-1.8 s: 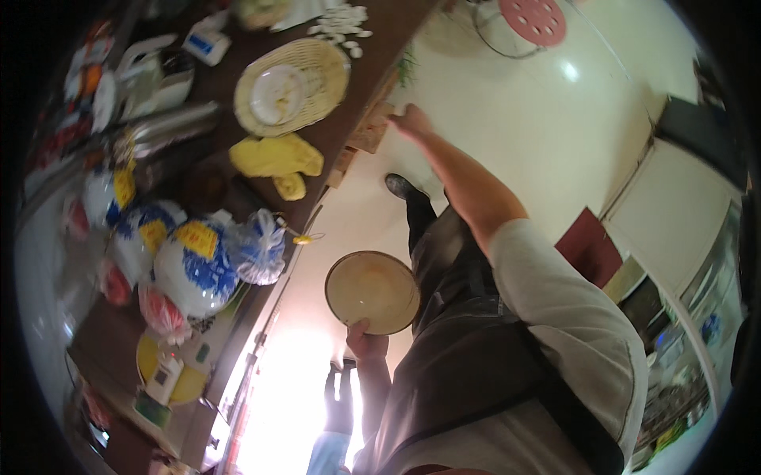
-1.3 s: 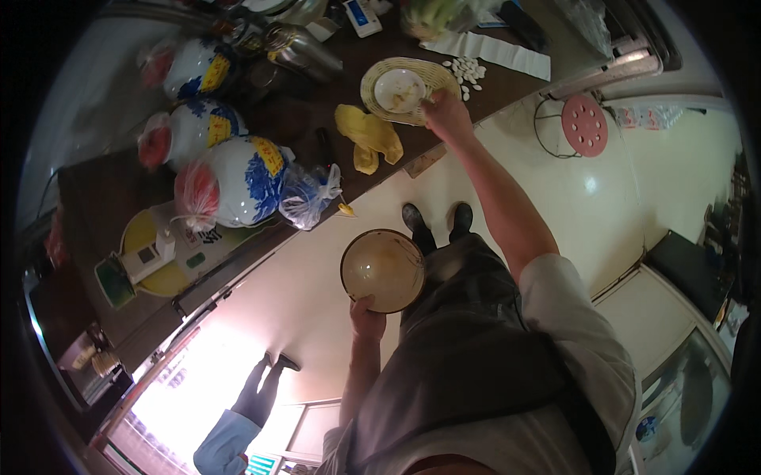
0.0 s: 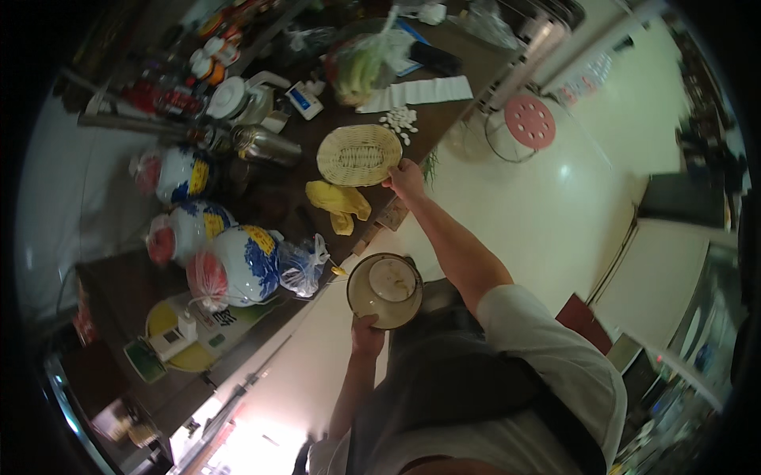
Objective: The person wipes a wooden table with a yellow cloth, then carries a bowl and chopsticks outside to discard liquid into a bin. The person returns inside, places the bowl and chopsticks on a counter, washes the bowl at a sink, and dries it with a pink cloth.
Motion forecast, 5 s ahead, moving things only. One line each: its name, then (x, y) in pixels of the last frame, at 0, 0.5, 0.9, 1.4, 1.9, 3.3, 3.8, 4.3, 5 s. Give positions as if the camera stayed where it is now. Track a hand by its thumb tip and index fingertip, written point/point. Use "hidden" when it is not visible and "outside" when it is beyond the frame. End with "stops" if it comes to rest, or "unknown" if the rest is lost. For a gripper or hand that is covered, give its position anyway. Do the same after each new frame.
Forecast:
large beige bowl with dark rim: (384, 291) (437, 264) (561, 325) (593, 391) (623, 392) (631, 439) (626, 445) stops
small white dish: (392, 279) (428, 239) (545, 289) (584, 365) (605, 369) (622, 430) (619, 431) (612, 438) (612, 440)
oval woven basket: (359, 154) (547, 381) outside outside hidden hidden hidden hidden hidden
left hand: (373, 317)/(372, 295) (417, 275)/(421, 274) (548, 327)/(553, 317) (593, 391)/(593, 384) (626, 388)/(624, 384) (637, 434)/(635, 433) (632, 441)/(628, 440) stops
right hand: (392, 167)/(393, 172) (522, 399)/(520, 395) outside outside (530, 466)/(526, 464) (627, 446)/(625, 446) (633, 444)/(630, 447) (624, 451)/(624, 450) (624, 455)/(627, 450)

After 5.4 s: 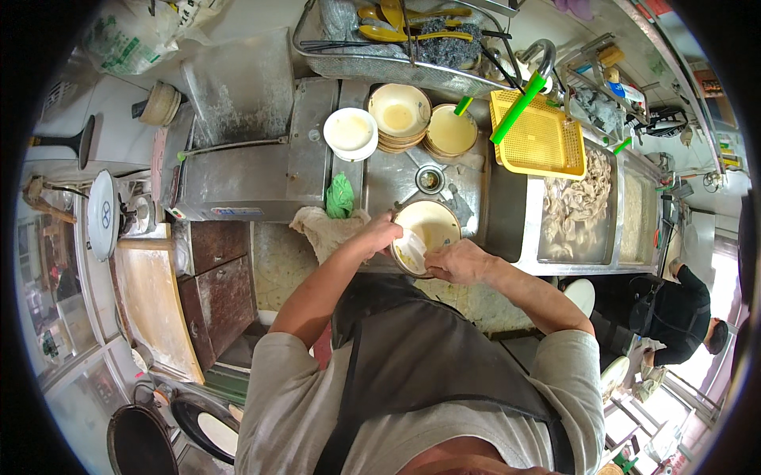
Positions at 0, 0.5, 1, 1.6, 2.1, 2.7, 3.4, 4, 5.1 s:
large beige bowl with dark rim: (426, 235) (421, 228) (425, 234) (423, 226) (421, 227) (427, 238) (428, 205) (450, 132) (455, 130)
small white dish: (410, 249) (416, 242) (411, 251) (417, 232) (410, 238) (418, 252) (351, 131) stops
left hand: (402, 232)/(400, 226) (399, 225)/(396, 213) (402, 228)/(397, 227) (401, 217)/(398, 213) (403, 213)/(396, 214) (407, 221)/(399, 223) (409, 212)/(407, 204) (440, 147)/(425, 143) (372, 240)/(373, 221)
right hand: (434, 282)/(434, 268) (418, 261)/(413, 220) (412, 277)/(415, 255) (418, 235)/(423, 200) (416, 271)/(414, 231) (428, 286)/(420, 260) (368, 154)/(359, 136) (490, 322)/(506, 307) (340, 232)/(347, 234)

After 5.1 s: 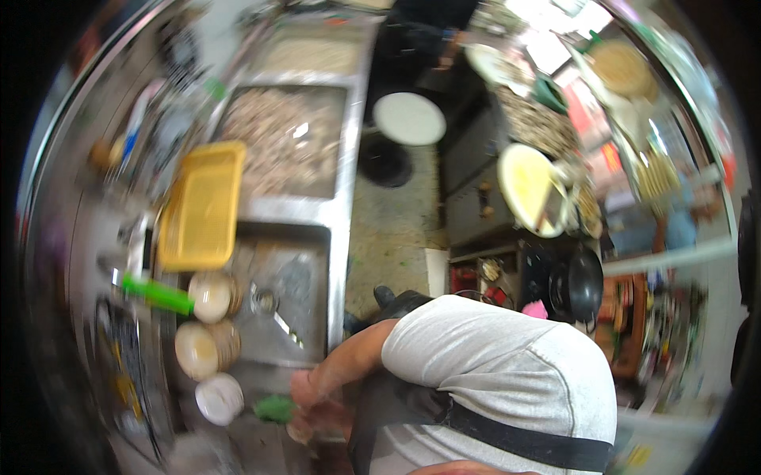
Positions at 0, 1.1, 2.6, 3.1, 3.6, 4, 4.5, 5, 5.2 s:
pink cloth: (535, 310) (535, 310) (528, 242) (496, 220) (527, 286) (536, 317) stops
large cream cover cloth: (630, 119) (630, 119) (630, 119) (630, 119) (630, 119) (630, 119) (630, 119) (624, 86) (624, 93)
left hand: (315, 374)/(295, 377) (402, 218)/(395, 202) (531, 219)/(527, 227) (503, 214)/(494, 210) (534, 256)/(519, 281) (482, 239)/(463, 242) (630, 140)/(643, 124) (628, 64)/(628, 68) (638, 75)/(639, 83)
right hand: (306, 405)/(310, 396) (514, 292)/(512, 297) (535, 233)/(526, 227) (503, 236)/(501, 220) (525, 290)/(540, 279) (522, 315)/(536, 316) (535, 324)/(543, 335) (514, 327)/(521, 337) (517, 319)/(524, 328)

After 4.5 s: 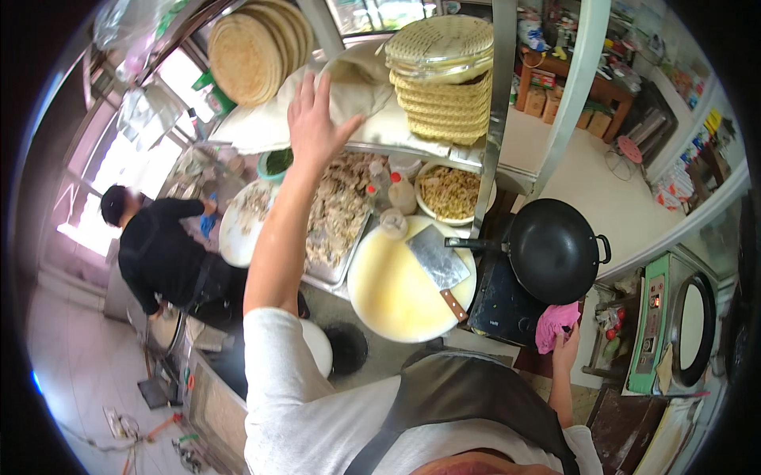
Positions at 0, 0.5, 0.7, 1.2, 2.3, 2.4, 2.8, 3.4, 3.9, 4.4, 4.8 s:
large cream cover cloth: (351, 95) (269, 61) (278, 70) (333, 103) (333, 103) (333, 103) (333, 103) (331, 102) (334, 63) (335, 100) (328, 103)
left hand: (355, 118)/(324, 78) (226, 57)/(236, 54) (241, 44)/(258, 41) (391, 74)/(381, 53) (358, 135)/(354, 115) (363, 174)/(366, 173) (300, 125)/(311, 130) (302, 118)/(309, 110) (297, 82)/(311, 75) (303, 83)/(314, 76) (333, 83)/(341, 76)
right hand: (561, 334)/(576, 323) (550, 362)/(564, 353) (544, 361)/(557, 351) (535, 360)/(545, 348) (438, 299)/(439, 281) (412, 263)/(412, 242) (333, 175)/(343, 160) (293, 189)/(298, 188) (341, 85)/(342, 84) (395, 108)/(404, 105) (416, 109)/(428, 102)

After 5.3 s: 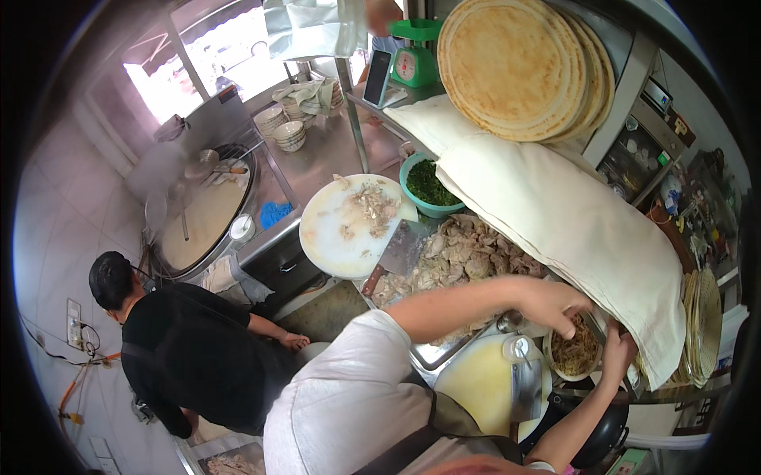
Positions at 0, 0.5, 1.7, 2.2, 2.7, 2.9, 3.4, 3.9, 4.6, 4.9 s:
large cream cover cloth: (571, 226) (588, 241) hidden hidden hidden hidden hidden hidden hidden hidden
left hand: (575, 335)/(578, 320) (623, 318)/(646, 299) outside outside outside outside outside outside (645, 423)/(642, 418) (657, 391)/(652, 388)
right hand: (614, 319)/(624, 317) (544, 420)/(557, 409) outside outside unknown

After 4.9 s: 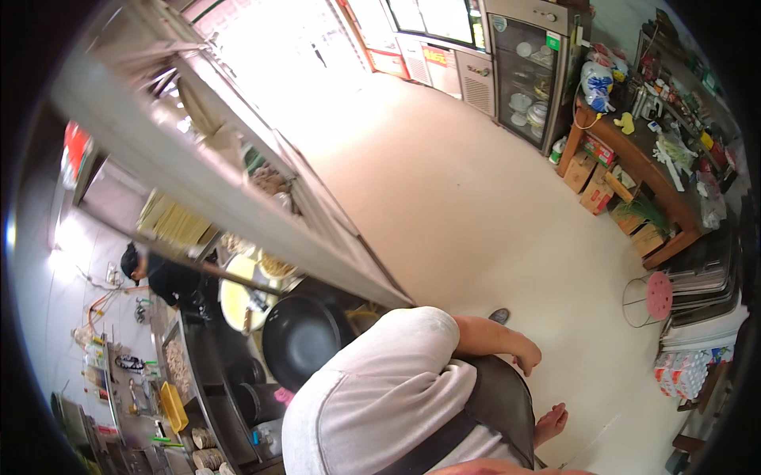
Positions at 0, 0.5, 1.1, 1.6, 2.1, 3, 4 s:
left hand: (524, 373)/(526, 366) (546, 287)/(542, 281) (567, 259)/(558, 271) (590, 191)/(585, 191) (626, 257)/(620, 262) (632, 222)/(624, 228) (635, 183)/(629, 189)
right hand: (563, 404)/(553, 409) (567, 351)/(568, 352) (633, 258)/(635, 265) (649, 219)/(649, 222) (651, 199)/(651, 201) (650, 165)/(649, 167) (646, 161)/(646, 161)

